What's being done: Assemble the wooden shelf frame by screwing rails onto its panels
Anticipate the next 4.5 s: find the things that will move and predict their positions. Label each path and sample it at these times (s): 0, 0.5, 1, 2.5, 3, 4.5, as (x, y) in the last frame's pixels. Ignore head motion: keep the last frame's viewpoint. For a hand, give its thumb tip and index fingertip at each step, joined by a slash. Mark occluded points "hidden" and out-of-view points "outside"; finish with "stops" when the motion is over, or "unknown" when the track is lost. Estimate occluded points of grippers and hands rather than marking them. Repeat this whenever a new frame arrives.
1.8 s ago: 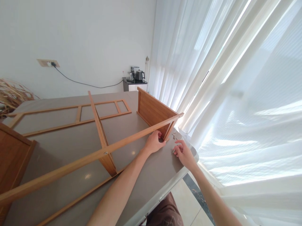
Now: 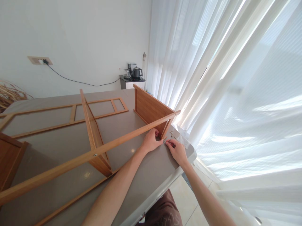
wooden shelf frame with panels: (97, 153) (96, 153) (96, 152) (96, 151) (94, 150) (91, 145)
right hand: (167, 141)/(166, 143) (167, 142)/(166, 143) (167, 142)/(165, 143) (168, 141)/(169, 136) (168, 142)/(171, 136) (170, 143)/(169, 140)

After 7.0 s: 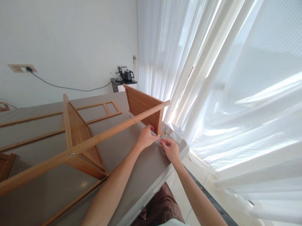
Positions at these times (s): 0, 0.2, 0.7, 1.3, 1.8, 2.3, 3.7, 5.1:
right hand: (161, 141)/(162, 141) (160, 140)/(162, 141) (160, 140)/(160, 139) (166, 134)/(166, 134) (161, 141)/(161, 143) (159, 142)/(160, 140) (159, 142)/(161, 143) (163, 141)/(162, 141)

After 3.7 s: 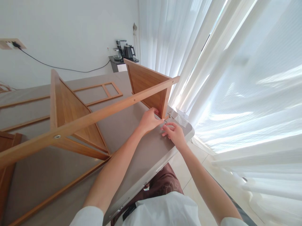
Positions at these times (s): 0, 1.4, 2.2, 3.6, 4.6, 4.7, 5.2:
right hand: (163, 126)/(166, 127) (167, 125)/(166, 125) (165, 122)/(166, 122) (165, 125)/(165, 124) (170, 125)/(170, 124) (168, 126)/(168, 128) (166, 125)/(166, 124)

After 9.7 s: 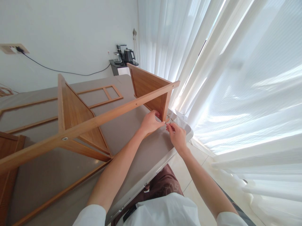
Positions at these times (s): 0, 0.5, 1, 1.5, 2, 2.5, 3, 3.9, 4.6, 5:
right hand: (168, 125)/(167, 129) (168, 124)/(167, 128) (168, 120)/(166, 125) (170, 123)/(169, 128) (168, 125)/(167, 129) (167, 128)/(165, 127) (166, 127)/(164, 128) (168, 121)/(171, 121) (167, 130)/(168, 133) (162, 129)/(167, 130)

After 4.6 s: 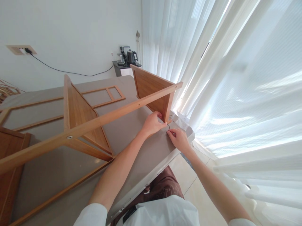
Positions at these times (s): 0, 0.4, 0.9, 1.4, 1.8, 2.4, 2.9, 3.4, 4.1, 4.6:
right hand: (169, 131)/(169, 134) (164, 130)/(168, 131) (166, 128)/(167, 127) (169, 126)/(169, 126) (176, 121)/(176, 121) (167, 131)/(167, 135) (168, 127)/(170, 129) (168, 126)/(169, 126) (171, 127)/(171, 127) (166, 129)/(166, 135)

